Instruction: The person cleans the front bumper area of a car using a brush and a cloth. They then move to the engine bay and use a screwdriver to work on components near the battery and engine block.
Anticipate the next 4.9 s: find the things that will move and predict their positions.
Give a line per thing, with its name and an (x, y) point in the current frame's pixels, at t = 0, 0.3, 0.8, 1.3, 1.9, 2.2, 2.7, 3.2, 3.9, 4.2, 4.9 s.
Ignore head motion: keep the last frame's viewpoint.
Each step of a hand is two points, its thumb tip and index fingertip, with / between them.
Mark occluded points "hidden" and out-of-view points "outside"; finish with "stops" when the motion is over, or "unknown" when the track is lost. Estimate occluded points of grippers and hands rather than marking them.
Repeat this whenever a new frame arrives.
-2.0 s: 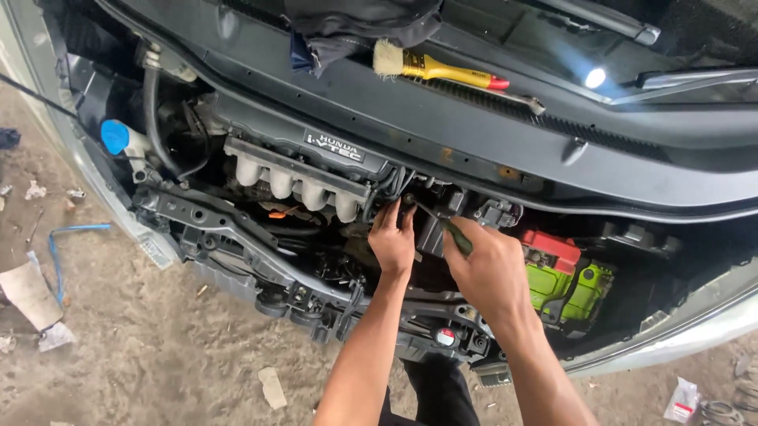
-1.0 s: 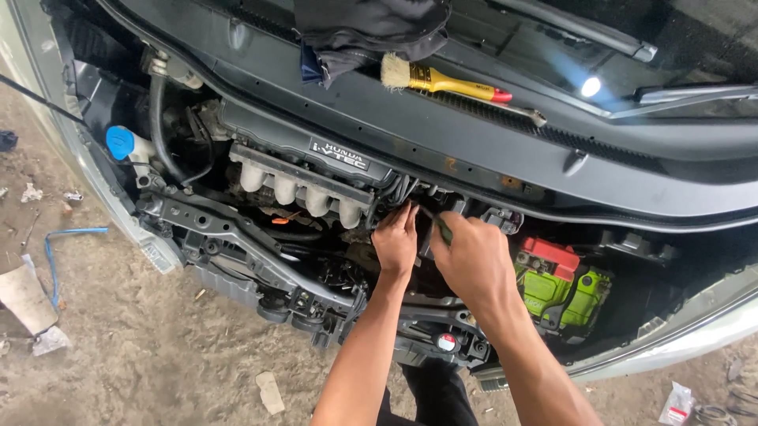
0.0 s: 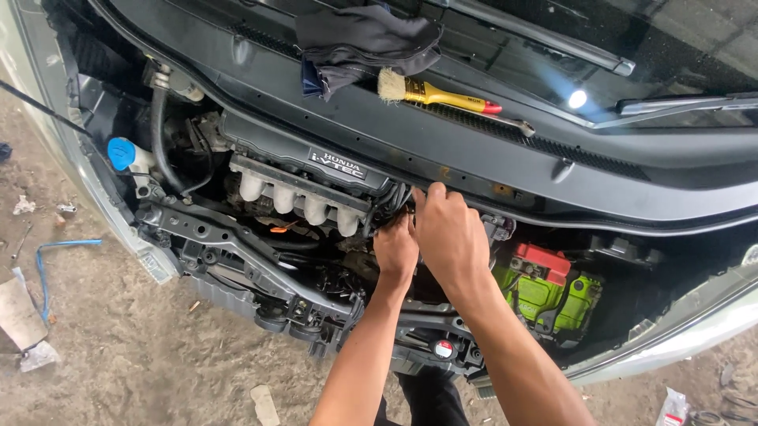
green-handled screwdriver: (421, 223) (413, 217) (424, 215) (416, 215) (419, 223) (421, 223) (435, 226) (545, 302) (589, 257) (589, 251) (603, 243)
left hand: (410, 217)/(410, 211) (411, 219)/(411, 225) (411, 216)/(411, 229) (409, 218)/(410, 231) (409, 218)/(408, 226) (409, 220)/(407, 225) (408, 217)/(407, 216) (472, 246)/(480, 245) (538, 219)/(536, 214) (535, 217)/(540, 215) (535, 219)/(540, 226)
right hand: (418, 199)/(437, 209) (413, 202)/(439, 206) (432, 195)/(454, 200) (419, 200)/(448, 194) (427, 203)/(452, 210) (431, 214)/(455, 203) (431, 230)/(447, 227) (546, 312)/(555, 298) (585, 265)/(591, 256) (585, 259)/(590, 251) (595, 245)/(613, 244)

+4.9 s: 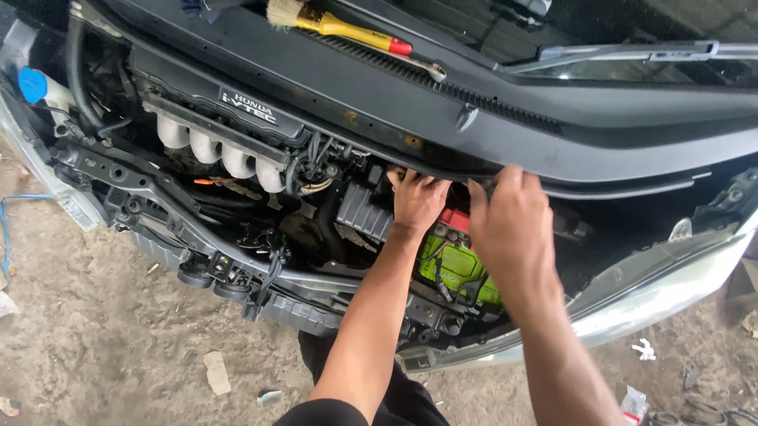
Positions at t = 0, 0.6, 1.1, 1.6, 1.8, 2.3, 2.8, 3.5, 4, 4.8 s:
green-handled screwdriver: (486, 187) (479, 189) (472, 192) (484, 188) (486, 193) (491, 192) (489, 199) (521, 241) (535, 231) (542, 214)
left hand: (444, 171)/(449, 179) (442, 175)/(449, 172) (442, 175)/(448, 174) (442, 176)/(449, 176) (442, 177)/(449, 177) (442, 179)/(450, 177) (443, 177)/(451, 175) (460, 187)/(462, 184) (493, 194)/(490, 188) (496, 194)/(494, 188)
right hand: (475, 188)/(497, 189) (469, 189)/(493, 186) (460, 197)/(486, 185) (471, 185)/(492, 192) (472, 193)/(502, 184) (475, 187)/(501, 196) (481, 193)/(510, 191) (521, 241)/(532, 243) (537, 238)/(543, 233) (533, 204)/(556, 209)

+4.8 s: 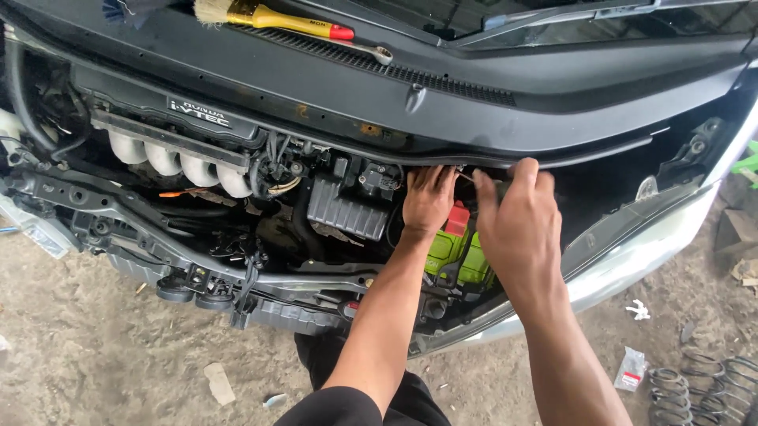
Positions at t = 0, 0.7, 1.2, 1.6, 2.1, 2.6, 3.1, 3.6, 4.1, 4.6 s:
green-handled screwdriver: (495, 187) (491, 184) (485, 181) (484, 181) (498, 190) (500, 194) (496, 190) (483, 197) (489, 182) (485, 182)
right hand: (485, 178)/(509, 181) (483, 176)/(514, 162) (495, 169)/(521, 173) (487, 165)/(517, 178) (491, 187)/(522, 191) (513, 183)/(530, 203) (502, 186)/(529, 183) (476, 196)/(502, 208) (486, 179)/(506, 178) (489, 173)/(504, 179)

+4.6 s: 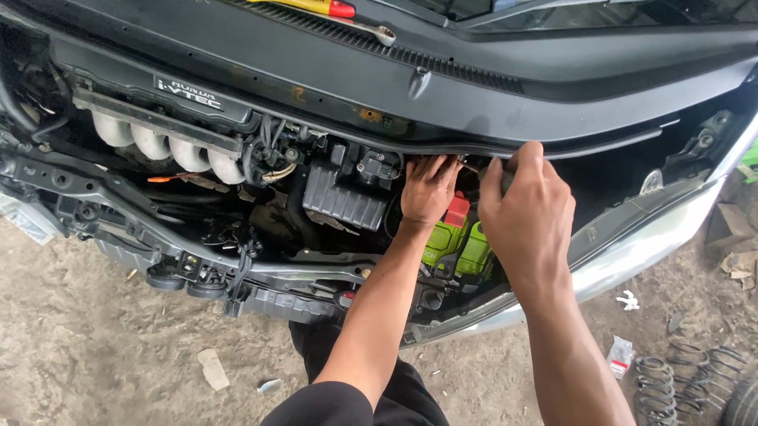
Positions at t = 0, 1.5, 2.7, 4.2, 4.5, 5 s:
green-handled screwdriver: (490, 174) (498, 177) (501, 180) (597, 311) (747, 360) outside
left hand: (462, 163)/(461, 157) (461, 165)/(461, 156) (462, 163)/(461, 156) (517, 260)/(516, 248) (610, 280)/(609, 266) outside
right hand: (495, 165)/(510, 171) (496, 169)/(521, 165) (498, 170)/(524, 177) (607, 323)/(623, 318) outside outside

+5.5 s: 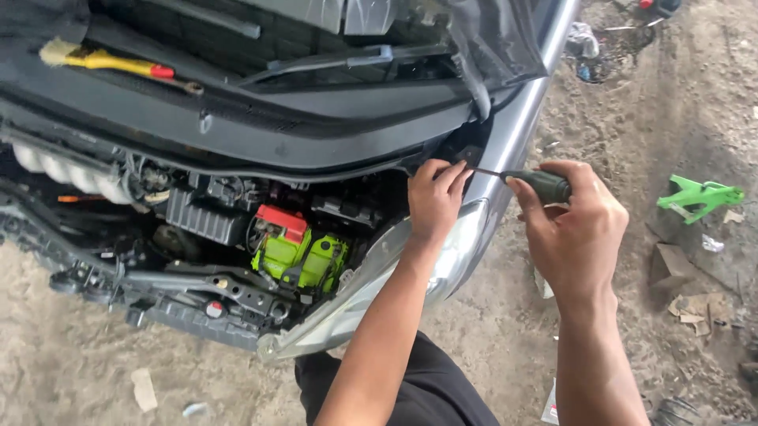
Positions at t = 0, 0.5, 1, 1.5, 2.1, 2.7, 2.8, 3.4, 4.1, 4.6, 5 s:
green-handled screwdriver: (521, 179) (521, 182) (473, 168) (487, 160) (504, 153) (493, 157) (491, 153) (497, 163) (517, 161) (510, 160) (509, 145)
left hand: (469, 171)/(463, 162) (468, 175)/(463, 167) (465, 173)/(465, 164) (464, 171)/(465, 162) (467, 171)/(465, 162) (464, 169)/(464, 160) (464, 169)/(465, 159) (462, 171)/(464, 156) (470, 171)/(460, 149) (477, 157)/(472, 144) (472, 158)/(473, 144)
right hand: (515, 181)/(543, 167) (515, 176)/(546, 168) (490, 127)/(514, 160) (513, 128)/(501, 120) (536, 134)/(546, 92) (497, 134)/(501, 106) (517, 131)/(524, 92) (508, 148)/(544, 102) (541, 156)/(548, 142) (528, 142)/(523, 141) (517, 140)/(507, 113)

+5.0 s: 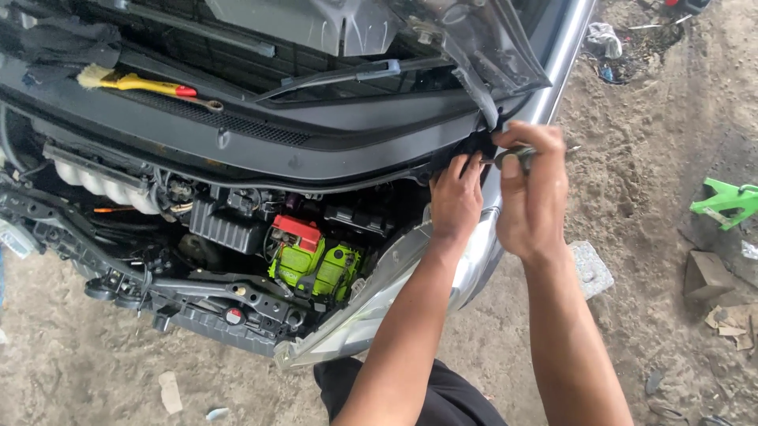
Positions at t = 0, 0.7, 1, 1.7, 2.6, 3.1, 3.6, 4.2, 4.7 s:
green-handled screwdriver: (507, 160) (498, 160) (515, 160) (505, 160) (502, 158) (503, 156) (515, 157) (515, 170) (522, 183)
right hand: (515, 155)/(505, 128) (521, 148)/(541, 107) (554, 145)/(573, 107) (527, 150)/(555, 104) (509, 146)/(519, 114) (502, 139)/(520, 133) (527, 122)/(561, 127) (515, 148)/(575, 188) (521, 179)/(565, 180)

